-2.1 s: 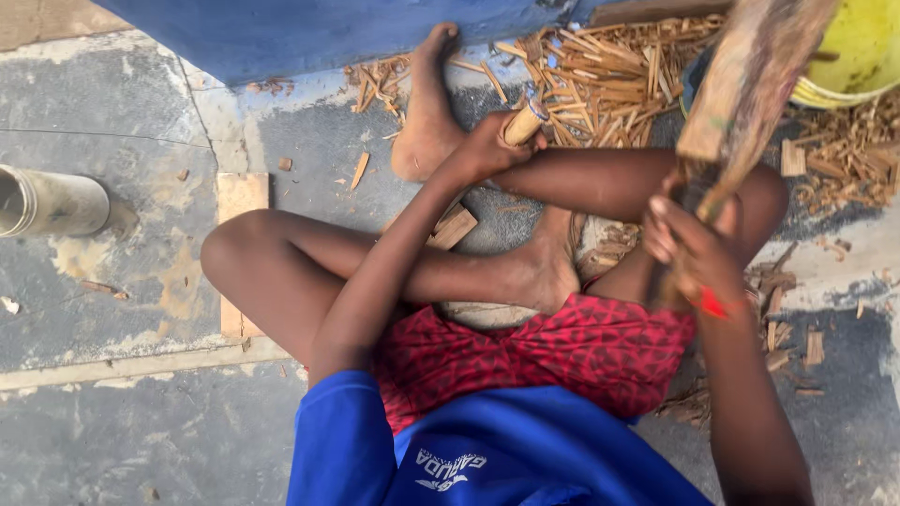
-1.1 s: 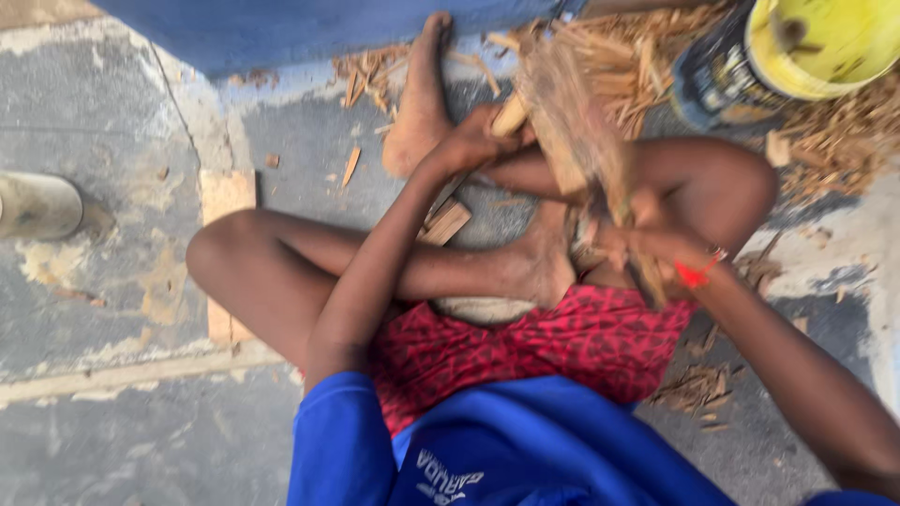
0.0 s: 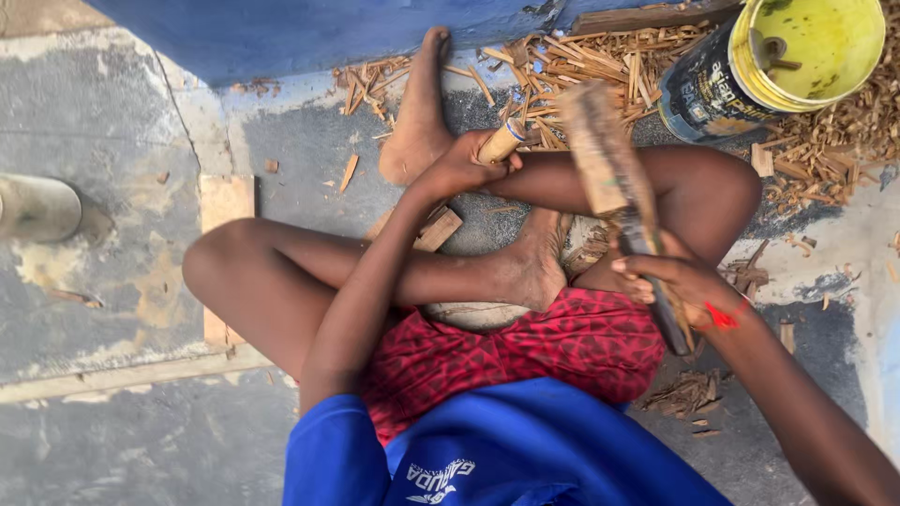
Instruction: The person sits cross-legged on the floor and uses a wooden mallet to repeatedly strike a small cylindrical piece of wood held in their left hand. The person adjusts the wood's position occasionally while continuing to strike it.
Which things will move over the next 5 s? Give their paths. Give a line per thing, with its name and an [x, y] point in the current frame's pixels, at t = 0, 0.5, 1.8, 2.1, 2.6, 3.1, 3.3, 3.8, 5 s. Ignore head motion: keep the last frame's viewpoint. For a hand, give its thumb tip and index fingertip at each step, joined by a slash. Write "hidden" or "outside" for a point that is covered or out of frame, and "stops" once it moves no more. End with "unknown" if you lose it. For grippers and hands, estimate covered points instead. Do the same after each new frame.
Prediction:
wooden mallet: [619, 190] [716, 117] [599, 189] [623, 248] [606, 232] [605, 232] [611, 227] [674, 141] [492, 191]
chisel with cylindrical wooden handle: [481, 162] [474, 158] [454, 160] [413, 181] [318, 235] [361, 221] [367, 214] [399, 174] [412, 138]
left hand: [506, 176]/[518, 164] [502, 159]/[512, 149] [479, 150]/[486, 138] [439, 175]/[441, 161] [338, 210]/[330, 214] [378, 196]/[373, 196] [390, 191]/[386, 191] [434, 152]/[429, 152] [444, 129]/[432, 125]
right hand: [621, 270]/[614, 251] [659, 205]/[659, 192] [606, 270]/[607, 243] [606, 325]/[607, 292] [588, 304]/[597, 283] [583, 298]/[593, 271] [587, 294]/[597, 267] [603, 282]/[637, 239] [514, 351]/[514, 315]

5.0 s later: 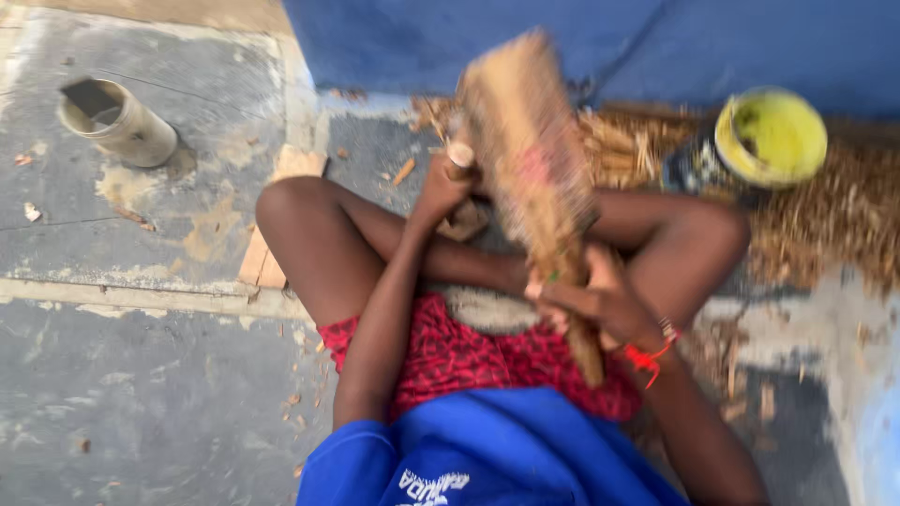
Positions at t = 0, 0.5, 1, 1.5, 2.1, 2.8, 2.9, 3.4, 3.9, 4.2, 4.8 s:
wooden mallet: [537, 176] [580, 291] [573, 285] [571, 289] [582, 286] [655, 228] [663, 194] [596, 159] [606, 161] [590, 142] [575, 191]
chisel with cylindrical wooden handle: [457, 174] [454, 120] [444, 172] [458, 181] [485, 174] [489, 172] [492, 173] [504, 183] [507, 191] [511, 193] [502, 192]
left hand: [483, 170]/[473, 169] [466, 82]/[469, 103] [470, 154]/[454, 169] [486, 164]/[474, 173] [526, 165]/[509, 172] [527, 165]/[519, 158] [531, 167]/[523, 158] [537, 182]/[536, 165] [539, 191]/[533, 173] stops
right hand: [535, 299]/[535, 279] [548, 334]/[550, 324] [552, 330]/[552, 324] [545, 332]/[550, 324] [555, 330]/[556, 322] [635, 287]/[637, 278] [635, 267]/[637, 252] [591, 228]/[600, 212] [600, 218]/[607, 209] [587, 198]/[592, 185] [593, 250]/[591, 238]

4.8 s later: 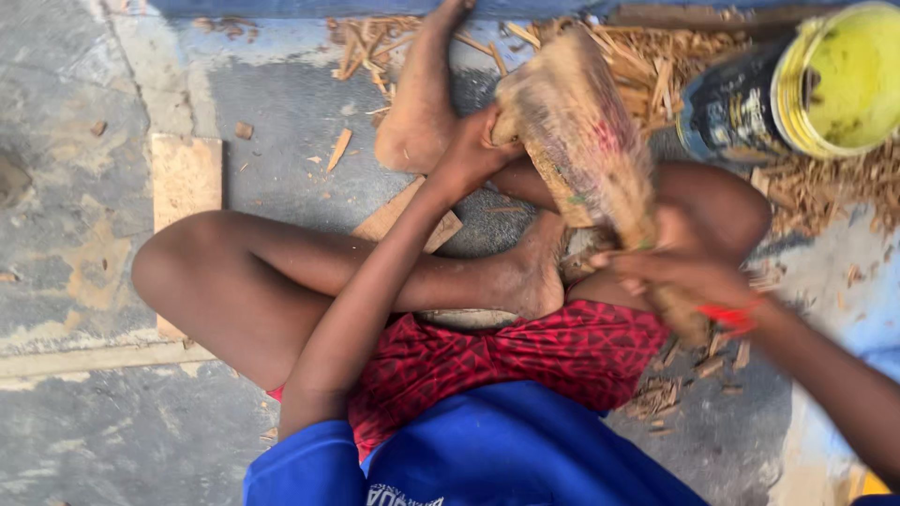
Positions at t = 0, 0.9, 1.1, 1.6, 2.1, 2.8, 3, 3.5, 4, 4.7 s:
wooden mallet: [593, 162] [583, 164] [755, 130] [755, 125] [721, 149] [558, 245] [554, 242] [544, 208] [544, 239] [542, 231]
chisel with cylindrical wooden handle: [485, 143] [484, 136] [493, 143] [487, 147] [476, 141] [357, 145] [392, 162] [543, 261] [436, 158] [466, 116]
left hand: [532, 142]/[531, 107] [529, 144]/[527, 108] [530, 154]/[531, 113] [529, 160]/[527, 124] [517, 153]/[511, 129] [406, 121]/[382, 107] [444, 140]/[427, 124] [573, 277]/[589, 253] [478, 151]/[475, 135] [538, 97]/[495, 98]
right hand: [610, 264]/[607, 232] [601, 255]/[601, 238] [724, 191]/[719, 182] [699, 180]/[709, 172] [682, 204]/[677, 195] [534, 312]/[540, 297] [529, 303]/[538, 289] [528, 297]/[540, 264] [526, 294]/[543, 274] [524, 286]/[539, 265]

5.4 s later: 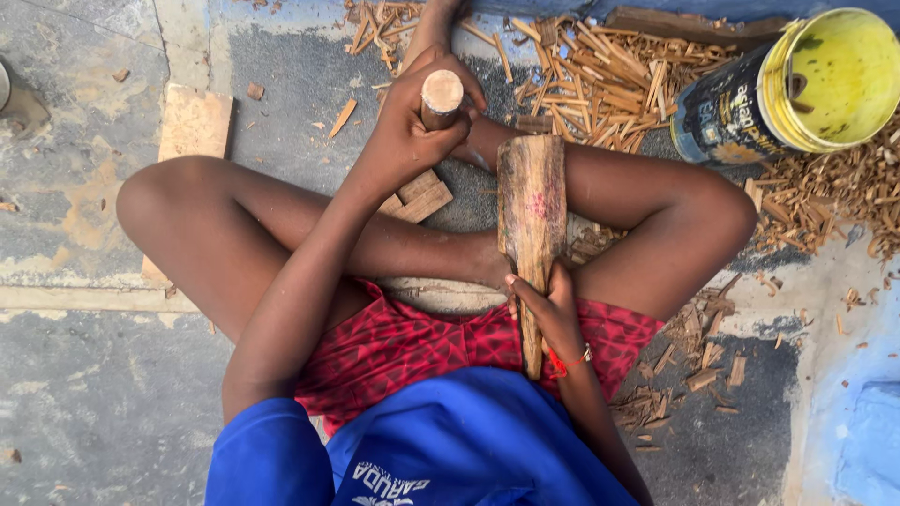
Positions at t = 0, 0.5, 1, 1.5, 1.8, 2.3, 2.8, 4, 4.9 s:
wooden mallet: [533, 229] [534, 226] [648, 140] [721, 85] [572, 91] outside outside [698, 196] [641, 215]
chisel with cylindrical wooden handle: [430, 119] [428, 131] [424, 99] [441, 76] [446, 75] [444, 77] [438, 74] [433, 103] [382, 150]
left hand: [460, 123]/[470, 110] [459, 130]/[453, 119] [469, 96]/[464, 85] [494, 99]/[486, 54] [492, 100]/[490, 63] [490, 100]/[490, 45] [491, 89]/[487, 56] [501, 84]/[463, 95] [403, 133]/[381, 168]
right hand: [511, 278]/[522, 266] [513, 284]/[517, 268] [568, 277]/[577, 256] [600, 281]/[625, 270] [470, 244]/[483, 224] [688, 153]/[696, 137] [831, 224]/[851, 179] [635, 256]/[637, 246] [600, 268]/[605, 254]

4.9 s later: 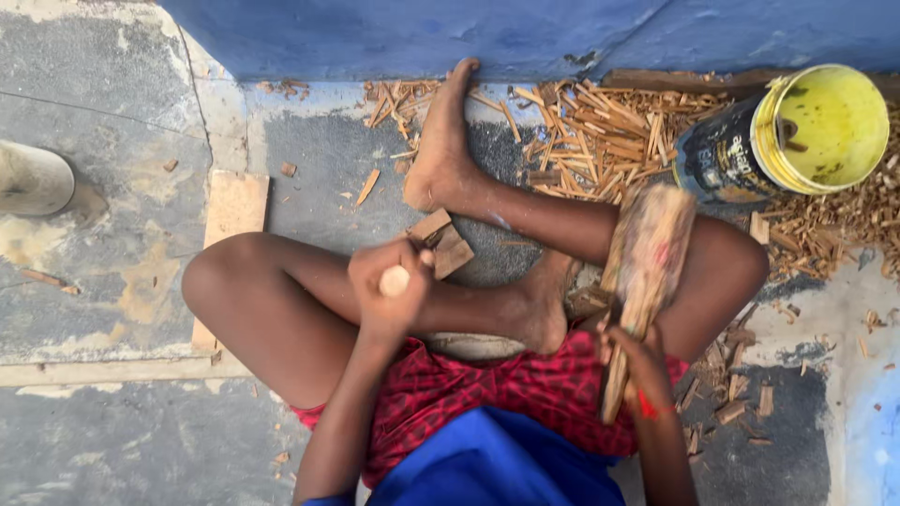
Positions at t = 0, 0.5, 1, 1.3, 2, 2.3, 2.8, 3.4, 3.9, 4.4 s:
wooden mallet: [643, 278] [637, 268] [648, 267] [649, 263] [644, 257] [638, 257] [641, 237] [621, 244] [558, 298] [514, 281]
chisel with cylindrical wooden handle: [408, 264] [445, 191] [433, 214] [435, 215] [457, 212] [456, 207] [460, 193] [466, 192] [466, 169] hidden
left hand: [426, 251]/[407, 278] [467, 191]/[460, 140] [479, 220]/[464, 195] [485, 228]/[473, 190] [512, 218]/[486, 204] [510, 196]/[483, 199] [513, 181]/[481, 195] [506, 188]/[504, 179] [498, 185]/[492, 182] [507, 184]/[496, 186]
right hand: [610, 330]/[613, 316] [598, 319]/[604, 310] [604, 316]/[612, 312] [606, 316]/[614, 307] [599, 311]/[605, 303] [598, 309]/[604, 301] [600, 308]/[612, 297] [579, 377]/[579, 332] [544, 393]/[543, 372] [509, 366]/[508, 341]

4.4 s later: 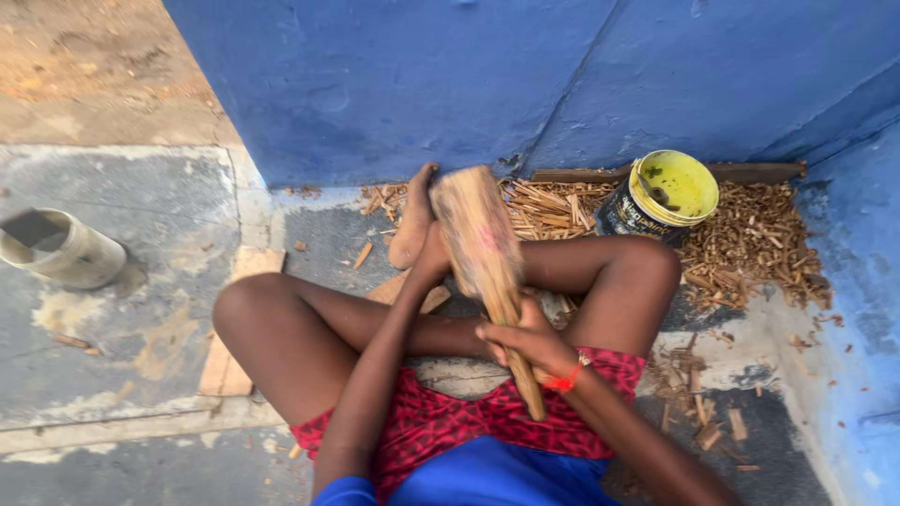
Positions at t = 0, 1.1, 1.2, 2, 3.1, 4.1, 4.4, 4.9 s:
wooden mallet: [485, 260] [550, 281] [549, 298] [567, 304] [587, 310] [591, 308] [589, 307] [579, 293]
chisel with cylindrical wooden handle: hidden [442, 248] [443, 245] [409, 267] [441, 222] [444, 227] [450, 224] [454, 238]
left hand: [474, 237]/[466, 240] [471, 240]/[460, 240] [470, 243]/[460, 237] [364, 244]/[400, 269] [437, 195]/[457, 218] [435, 200]/[455, 227] [445, 193]/[466, 220] [491, 226]/[477, 230]
right hand: [493, 322]/[490, 312] [532, 338]/[534, 336] [534, 349]/[535, 343] [555, 349]/[557, 345] [571, 358]/[575, 352] [575, 358]/[577, 352] [572, 356]/[575, 351] [572, 337]/[577, 326]

